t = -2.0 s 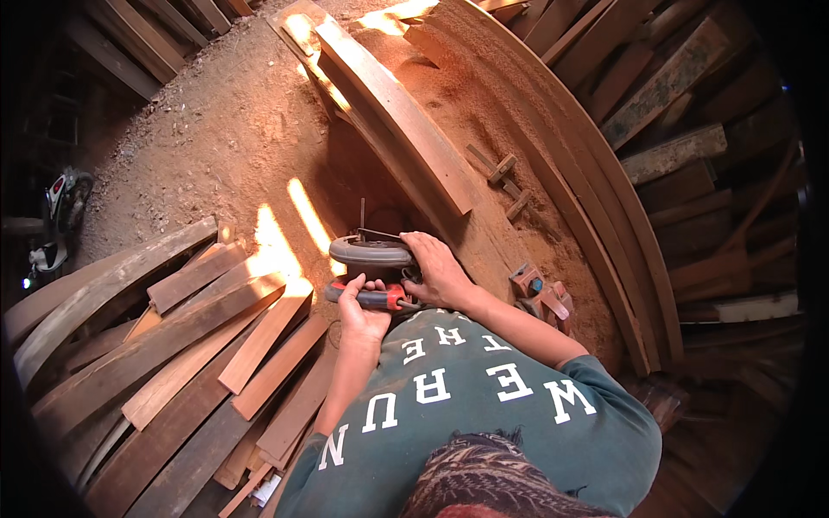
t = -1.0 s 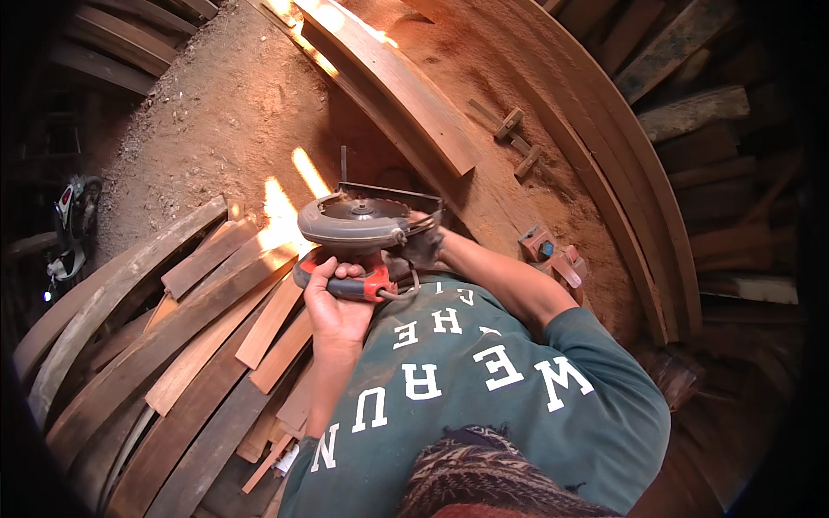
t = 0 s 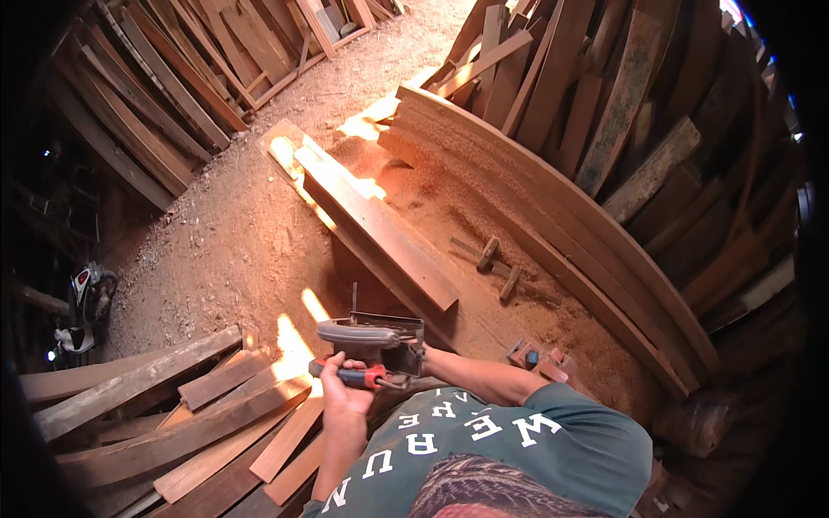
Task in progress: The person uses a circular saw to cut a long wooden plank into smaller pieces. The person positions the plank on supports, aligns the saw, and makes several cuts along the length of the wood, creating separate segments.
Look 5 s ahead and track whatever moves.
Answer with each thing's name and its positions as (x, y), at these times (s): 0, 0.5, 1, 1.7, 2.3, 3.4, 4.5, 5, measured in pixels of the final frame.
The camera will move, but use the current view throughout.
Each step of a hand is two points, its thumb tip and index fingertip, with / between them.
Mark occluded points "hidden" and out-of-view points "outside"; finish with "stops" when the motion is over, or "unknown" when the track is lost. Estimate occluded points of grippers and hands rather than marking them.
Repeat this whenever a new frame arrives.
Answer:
red and grey circular saw: (367, 350) (383, 353) (387, 360) (396, 351) (436, 344) (459, 339) (470, 350) (465, 344)
left hand: (343, 352)/(336, 359) (374, 353)/(368, 349) (398, 372)/(398, 356) (380, 392)/(386, 386) (386, 356)/(378, 351) (417, 328)/(419, 336) (431, 343)/(433, 350) (423, 333)/(426, 340)
right hand: (385, 338)/(375, 340) (404, 308)/(401, 304) (360, 369)/(367, 349) (375, 373)/(379, 358) (440, 370)/(440, 355) (464, 355)/(467, 344) (476, 367)/(479, 354) (471, 361)/(474, 351)

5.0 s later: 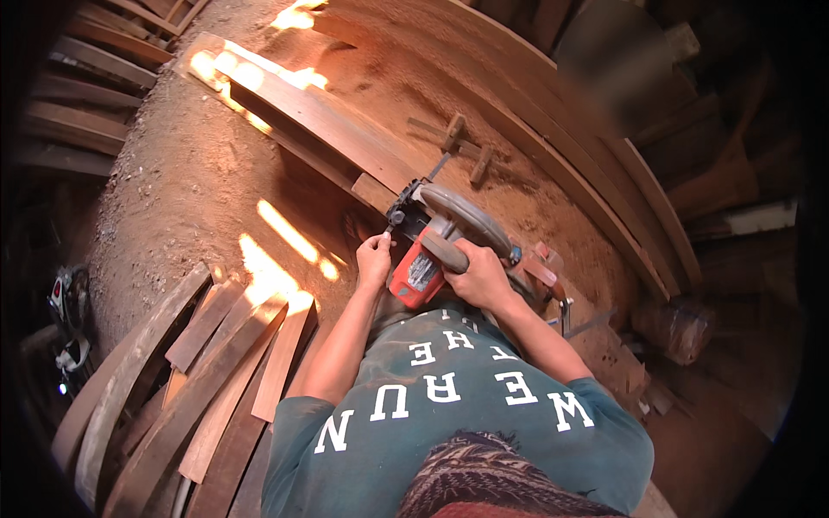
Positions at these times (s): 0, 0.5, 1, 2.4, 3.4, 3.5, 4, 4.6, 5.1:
red and grey circular saw: (437, 243) (412, 224) (402, 215) (383, 199) (368, 187) (367, 187) (365, 186) (361, 183) (349, 183)
left hand: (387, 233)/(393, 240) (369, 214)/(376, 223) (366, 210)/(369, 224) (346, 196)/(352, 207) (335, 186)/(341, 197) (335, 186)/(341, 197) (332, 184)/(338, 195) (327, 184)/(334, 195) (318, 181)/(325, 192)
right hand: (446, 268)/(449, 255) (424, 248)/(425, 234) (414, 244)/(415, 228) (389, 225)/(387, 209) (369, 212)/(371, 197) (368, 211)/(370, 196) (365, 206)/(365, 193) (359, 203)/(360, 189) (350, 204)/(352, 190)

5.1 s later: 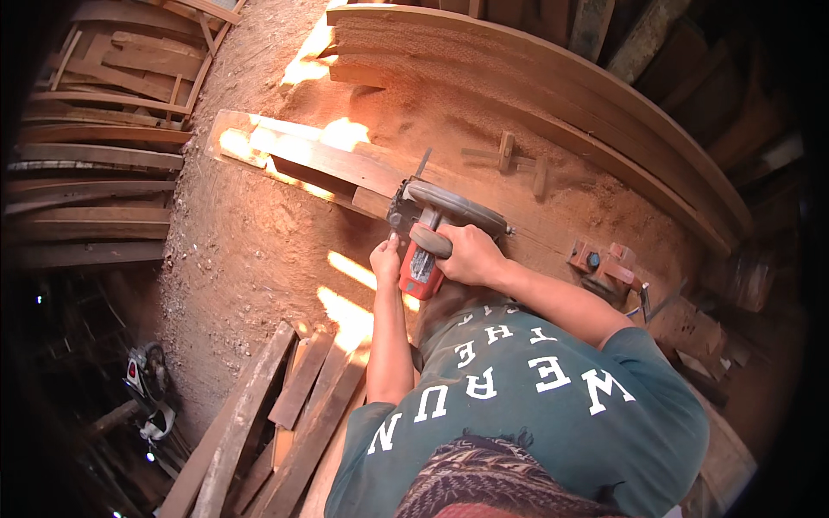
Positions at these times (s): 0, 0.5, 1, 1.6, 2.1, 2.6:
red and grey circular saw: (429, 232) (420, 231) (417, 225) (411, 216) (401, 211) (394, 209)
left hand: (393, 232)/(403, 241) (385, 230)/(393, 239) (383, 227)/(390, 235) (380, 222)/(389, 232) (373, 219)/(381, 226) (365, 215)/(374, 223)
right hand: (442, 258)/(439, 243) (429, 256)/(428, 241) (420, 249)/(416, 232) (414, 239)/(413, 225) (402, 234)/(401, 220) (393, 230)/(391, 217)

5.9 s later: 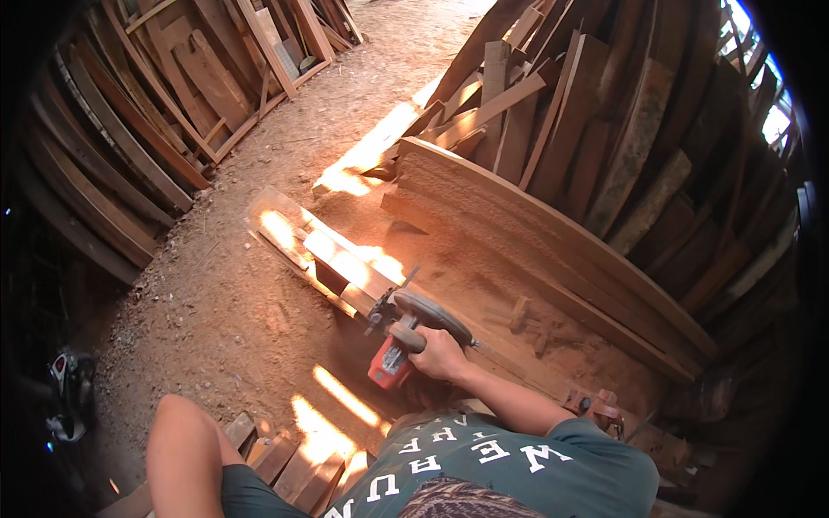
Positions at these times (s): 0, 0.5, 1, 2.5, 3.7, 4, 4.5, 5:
red and grey circular saw: (405, 332) (402, 328) (395, 327) (395, 328) (385, 318) (378, 314) (374, 311) (368, 311)
right hand: (410, 351)/(409, 339) (407, 350)/(407, 337) (402, 348)/(401, 336) (403, 345)/(401, 335) (390, 338)/(390, 326) (379, 332)/(381, 320) (373, 328)/(374, 317) (367, 321)/(366, 311)

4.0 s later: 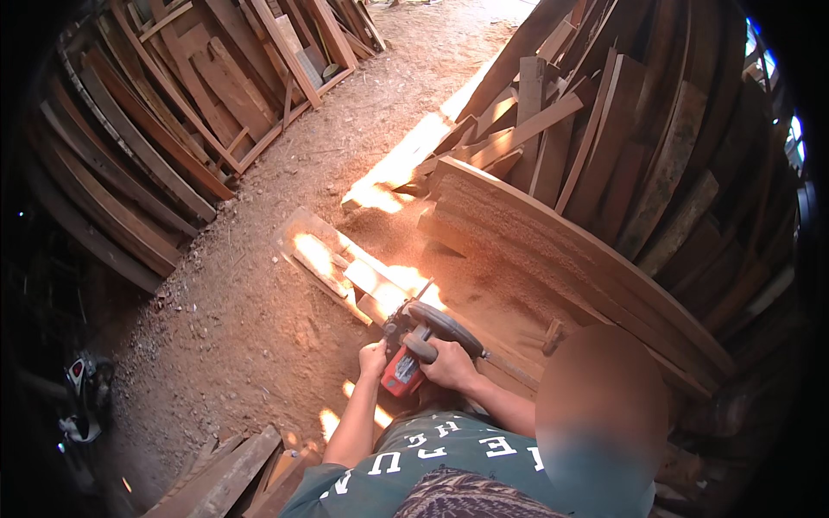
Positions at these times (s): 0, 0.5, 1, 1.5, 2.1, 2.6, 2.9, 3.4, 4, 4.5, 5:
red and grey circular saw: (417, 341) (413, 338) (407, 338) (402, 334) (393, 329) (388, 325) (382, 318) (373, 311) (363, 305) (355, 300) (351, 299)
left hand: (384, 339)/(389, 348) (379, 336)/(384, 344) (375, 334)/(380, 343) (369, 331)/(375, 338) (361, 326)/(367, 333) (356, 323)/(361, 334) (353, 316)/(359, 325) (347, 309)/(353, 318) (339, 305)/(343, 313) (332, 300)/(337, 309) (327, 297)/(332, 306)
right hand: (422, 362)/(423, 349) (415, 357)/(415, 346) (410, 351)/(409, 341) (405, 353)/(405, 341) (392, 343)/(394, 335) (386, 338)/(387, 330) (378, 331)/(382, 323) (367, 324)/(371, 314) (353, 315)/(359, 305) (347, 313)/(353, 309) (346, 313)/(350, 306)

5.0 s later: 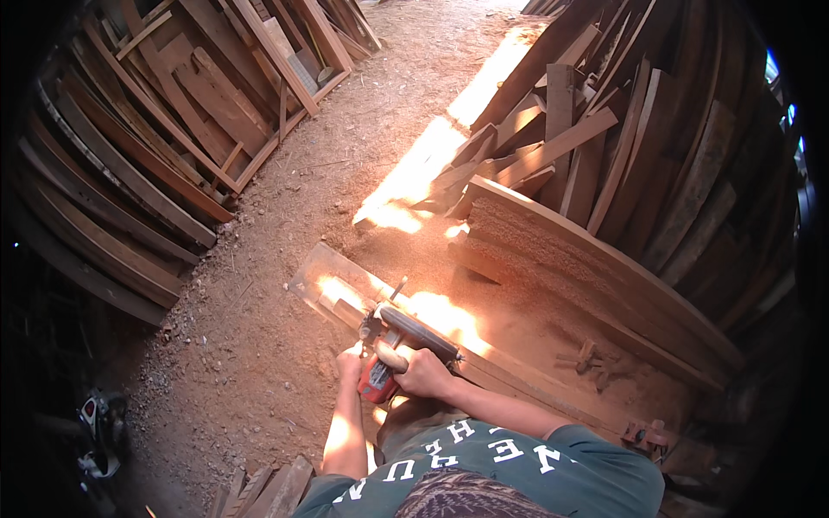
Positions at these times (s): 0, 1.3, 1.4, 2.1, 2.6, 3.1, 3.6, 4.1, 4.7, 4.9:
red and grey circular saw: (391, 347) (344, 313) (336, 312) (543, 425) (602, 466) (603, 462) (605, 450) (587, 446) (577, 443) (576, 442)
left hand: (359, 341)/(366, 349) (312, 312)/(318, 318) (301, 312)/(307, 317) (420, 443)/(417, 435) (538, 466)/(535, 464) (561, 465)/(558, 469) (564, 452)/(561, 455) (543, 447)/(539, 447) (534, 442)/(533, 444) (533, 441)/(532, 442)
right hand: (397, 373)/(400, 364) (349, 337)/(348, 327) (340, 331)/(338, 321) (559, 447)/(557, 437) (611, 484)/(611, 477) (614, 486)/(615, 474) (618, 469)/(620, 462) (604, 467)/(604, 459) (594, 463)/(596, 457) (594, 462)/(594, 456)

